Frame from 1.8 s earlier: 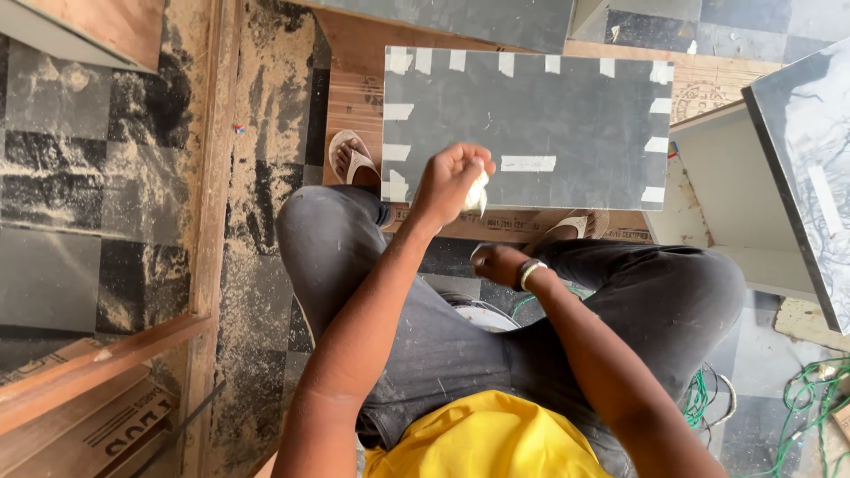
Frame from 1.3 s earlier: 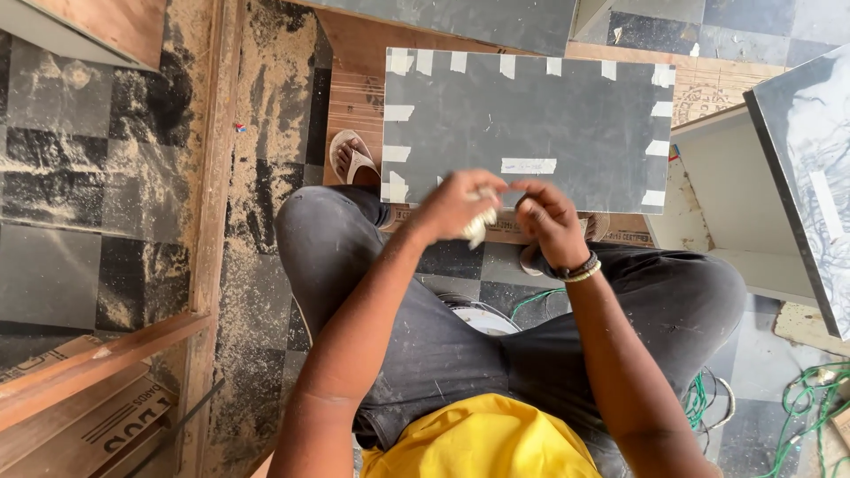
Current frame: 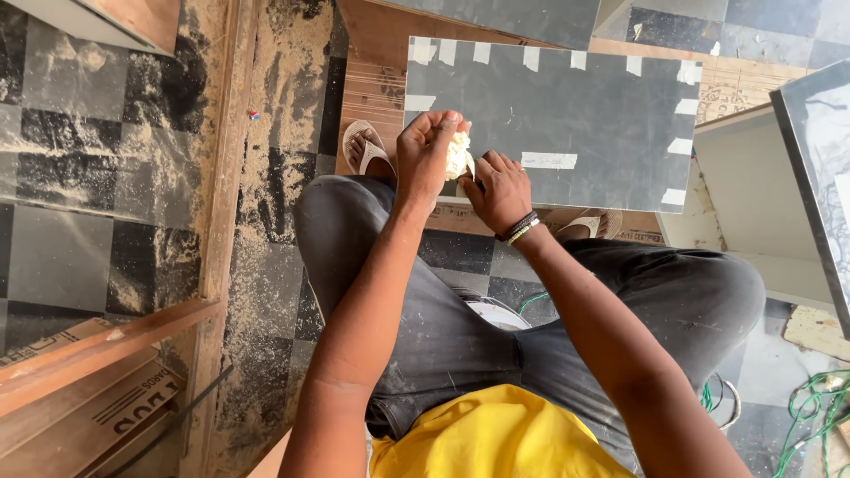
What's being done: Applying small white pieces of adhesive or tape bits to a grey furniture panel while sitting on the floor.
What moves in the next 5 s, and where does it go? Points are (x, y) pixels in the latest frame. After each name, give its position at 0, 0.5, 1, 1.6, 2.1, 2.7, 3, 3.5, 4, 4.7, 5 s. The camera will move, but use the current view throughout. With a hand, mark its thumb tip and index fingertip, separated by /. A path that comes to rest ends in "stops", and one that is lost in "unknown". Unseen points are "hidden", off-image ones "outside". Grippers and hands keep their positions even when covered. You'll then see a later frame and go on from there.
crumpled ball of masking tape: (457, 157) (460, 157) (483, 216) (418, 144) (422, 142) (423, 141) (427, 145) (497, 210) (540, 214) (591, 170) (594, 169)
white tape strip: hidden (470, 222) (500, 189) hidden hidden hidden hidden hidden hidden hidden hidden
white tape strip: (415, 173) (415, 173) (415, 173) hidden hidden (409, 216) (444, 240) (518, 191) hidden hidden hidden
white tape strip: (413, 183) (413, 183) (413, 183) (413, 183) (413, 183) (413, 183) (413, 183) (413, 183) (413, 183) (431, 174) (431, 171)
left hand: (451, 115)/(459, 118) (457, 115)/(464, 120) (506, 200)/(500, 198) (403, 106)/(408, 90) (409, 108)/(417, 97) (411, 106)/(420, 96) (418, 111)/(427, 101) (519, 193)/(528, 178) (545, 191)/(536, 155) (424, 175)/(422, 181) (418, 173)/(418, 179)
right hand: (464, 179)/(476, 177) (463, 254)/(467, 237) (525, 188)/(508, 183) (419, 192)/(431, 158) (420, 189)/(424, 158) (418, 216)/(418, 209) (438, 264)/(438, 263) (536, 197)/(523, 192) (549, 184)/(540, 172) (630, 145)/(600, 147) (631, 143)/(602, 146)

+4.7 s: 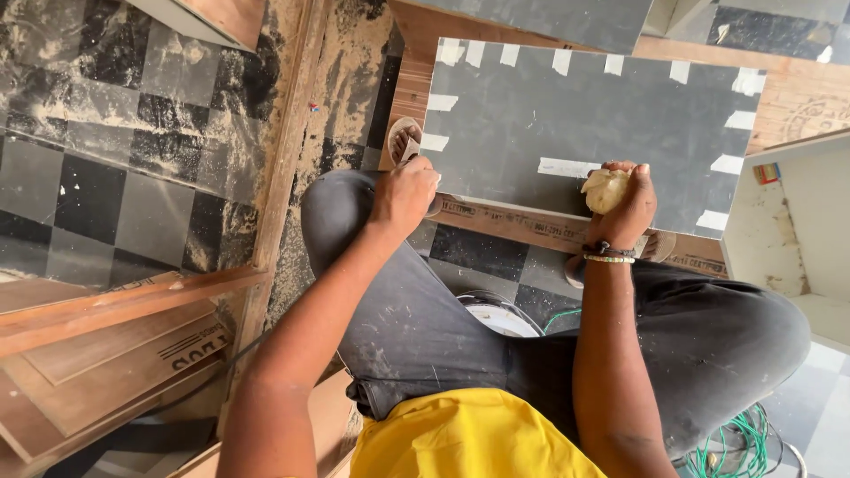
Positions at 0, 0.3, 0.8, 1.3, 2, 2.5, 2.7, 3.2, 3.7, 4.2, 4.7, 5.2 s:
crumpled ball of masking tape: (606, 190) (606, 189) (614, 186) (617, 185) (618, 183) (619, 181) (618, 184) (579, 192) (576, 191) (577, 187) (573, 189) (556, 195)
white tape strip: (436, 179) (438, 176) (438, 178) (435, 179) (443, 173) (445, 171) (444, 173) (454, 170) (451, 168) (421, 153) (418, 170) (410, 111)
left hand: (433, 180)/(431, 185) (429, 177)/(430, 183) (436, 181)/(433, 177) (440, 187)/(437, 171) (437, 167)/(427, 159) (434, 163)/(428, 163) (435, 169)/(430, 167) (442, 160)/(433, 162) (449, 165)/(438, 168) (411, 140)/(406, 146) (422, 154)/(420, 159) (424, 125)/(399, 111)
right hand: (649, 167)/(618, 166) (648, 165)/(618, 165) (659, 161)/(628, 161) (659, 159)/(627, 159) (661, 157)/(629, 157) (663, 156)/(629, 156) (663, 158)/(630, 157) (600, 165)/(586, 167) (595, 164)/(581, 167) (598, 160)/(581, 164) (592, 162)/(576, 165) (565, 175)/(559, 157)

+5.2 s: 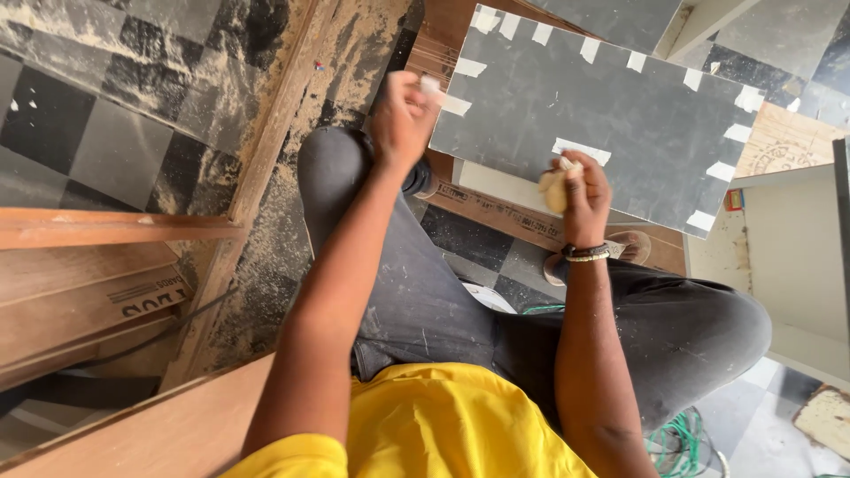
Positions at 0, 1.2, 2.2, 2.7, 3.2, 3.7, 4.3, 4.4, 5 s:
crumpled ball of masking tape: (556, 189) (617, 175) (620, 176) (618, 179) (617, 180) (619, 179) (618, 187) stops
white tape strip: (429, 86) (614, 138) (616, 139) (615, 142) (614, 144) (619, 143) (616, 149) stops
white tape strip: (456, 105) (480, 105) (482, 105) (484, 106) (445, 97) (431, 102) hidden hidden hidden
white tape strip: (469, 68) (469, 68) (469, 68) (469, 68) (469, 68) (469, 68) (483, 80) hidden hidden
left hand: (439, 104)/(416, 86) (465, 109)/(463, 113) (462, 108)/(458, 112) (473, 105)/(467, 109) (428, 88)/(431, 97) (434, 101)/(434, 106) (490, 73)/(488, 78) (499, 82)/(490, 86) (502, 91)/(491, 85)
right hand: (568, 169)/(565, 152) (618, 149)/(617, 143) (617, 148)/(618, 143) (618, 152)/(617, 146) (620, 152)/(619, 146) (625, 153)/(622, 146) (623, 158)/(618, 151) (624, 158)/(617, 153) (631, 159)/(621, 157)

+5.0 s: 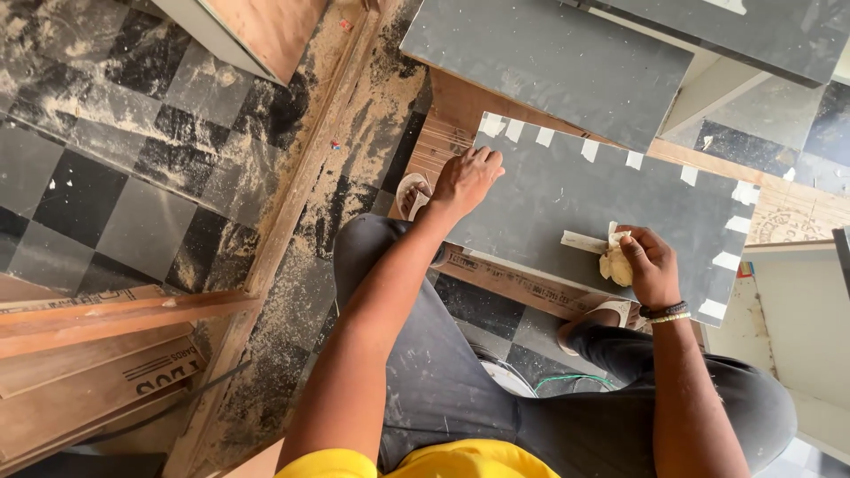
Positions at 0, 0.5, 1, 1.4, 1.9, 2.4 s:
crumpled ball of masking tape: (616, 263) (615, 263) (614, 264) (615, 262) (616, 263) (689, 271)
white tape strip: (612, 230) (613, 231) (612, 229) (614, 228) (614, 229) (704, 239)
white tape strip: hidden hidden (484, 159) (460, 156) (436, 156) (464, 141)
left hand: (501, 168)/(491, 163) (501, 165)/(492, 160) (488, 167)/(486, 165) (456, 147)/(454, 153) (448, 155)/(441, 154) (461, 142)/(461, 123)
right hand: (625, 237)/(616, 233) (624, 239)/(616, 233) (622, 238)/(614, 232) (623, 238)/(616, 232) (624, 242)/(619, 232) (713, 254)/(696, 242)

